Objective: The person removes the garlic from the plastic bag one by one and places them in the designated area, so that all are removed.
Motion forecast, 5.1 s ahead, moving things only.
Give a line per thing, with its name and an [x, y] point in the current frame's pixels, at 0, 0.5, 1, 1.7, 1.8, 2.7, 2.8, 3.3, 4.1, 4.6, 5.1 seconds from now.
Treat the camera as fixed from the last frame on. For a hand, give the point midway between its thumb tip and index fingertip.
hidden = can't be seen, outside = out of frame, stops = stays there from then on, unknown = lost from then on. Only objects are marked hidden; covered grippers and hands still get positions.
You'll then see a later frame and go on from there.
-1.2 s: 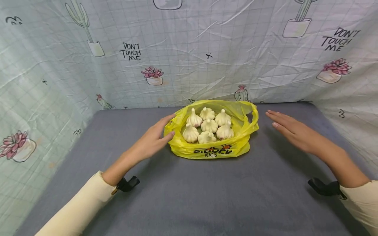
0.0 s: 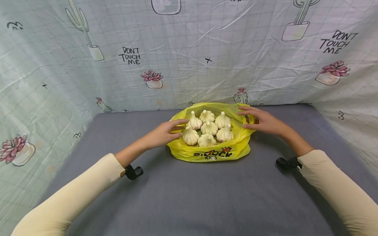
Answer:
left hand: [185, 128] [189, 131] [189, 132] [192, 132] [192, 133] [192, 134] [192, 134] [193, 134] [193, 126] [193, 124] [189, 123]
right hand: [239, 121] [239, 117] [240, 120] [237, 127] [237, 129] [238, 125] stops

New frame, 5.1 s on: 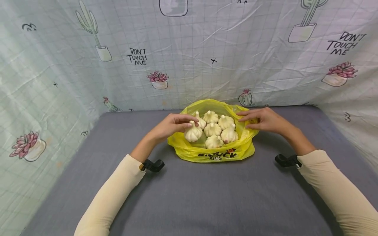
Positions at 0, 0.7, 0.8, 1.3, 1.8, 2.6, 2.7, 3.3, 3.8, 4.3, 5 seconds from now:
white garlic bulb: [193, 133] [190, 134] [189, 134] [183, 135] [175, 136] [159, 134] [157, 134] [152, 130] [150, 128] [146, 126] [146, 125]
left hand: [194, 123] [190, 123] [189, 123] [183, 123] [173, 123] [155, 122] [153, 122] [148, 119] [145, 117] [142, 116] [142, 115]

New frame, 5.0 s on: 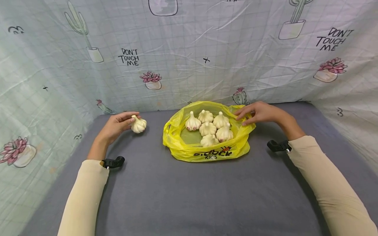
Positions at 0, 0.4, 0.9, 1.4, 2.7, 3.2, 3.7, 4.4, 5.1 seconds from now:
left hand: [136, 116] [136, 116] [134, 116] [135, 116] [149, 110] [177, 116] [193, 123] [207, 126] [213, 134]

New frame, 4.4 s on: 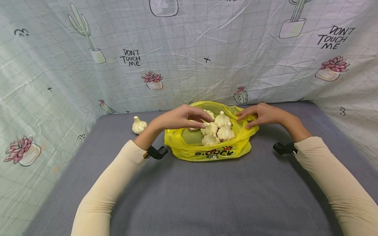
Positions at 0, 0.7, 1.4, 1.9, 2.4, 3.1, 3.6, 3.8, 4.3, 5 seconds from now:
white garlic bulb: [210, 140] [210, 140] [211, 143] [210, 143] [206, 141] [197, 139] [191, 138] [189, 138] [181, 137] [170, 136]
left hand: [207, 125] [214, 133] [215, 142] [213, 140] [213, 136] [203, 135] [196, 133] [194, 133] [185, 131] [172, 130]

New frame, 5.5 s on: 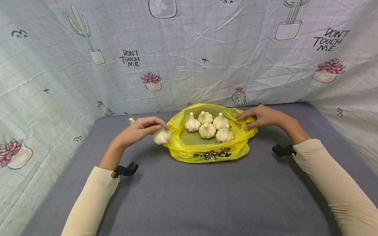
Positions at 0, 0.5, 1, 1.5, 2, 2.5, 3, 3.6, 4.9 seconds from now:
white garlic bulb: [162, 136] [156, 135] [154, 133] [149, 130] [145, 127] [145, 124] [145, 124] [140, 125] [116, 130]
left hand: [162, 128] [156, 128] [153, 127] [148, 123] [144, 121] [145, 118] [145, 118] [139, 117] [113, 122]

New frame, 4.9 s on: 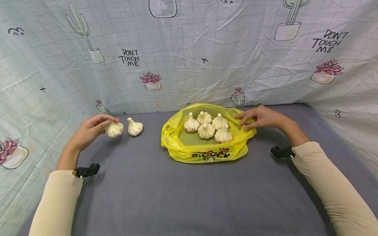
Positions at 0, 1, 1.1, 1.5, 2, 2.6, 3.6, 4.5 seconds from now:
left hand: [111, 122] [117, 119] [116, 117] [117, 107] [135, 109] [153, 115] [179, 128] [203, 126]

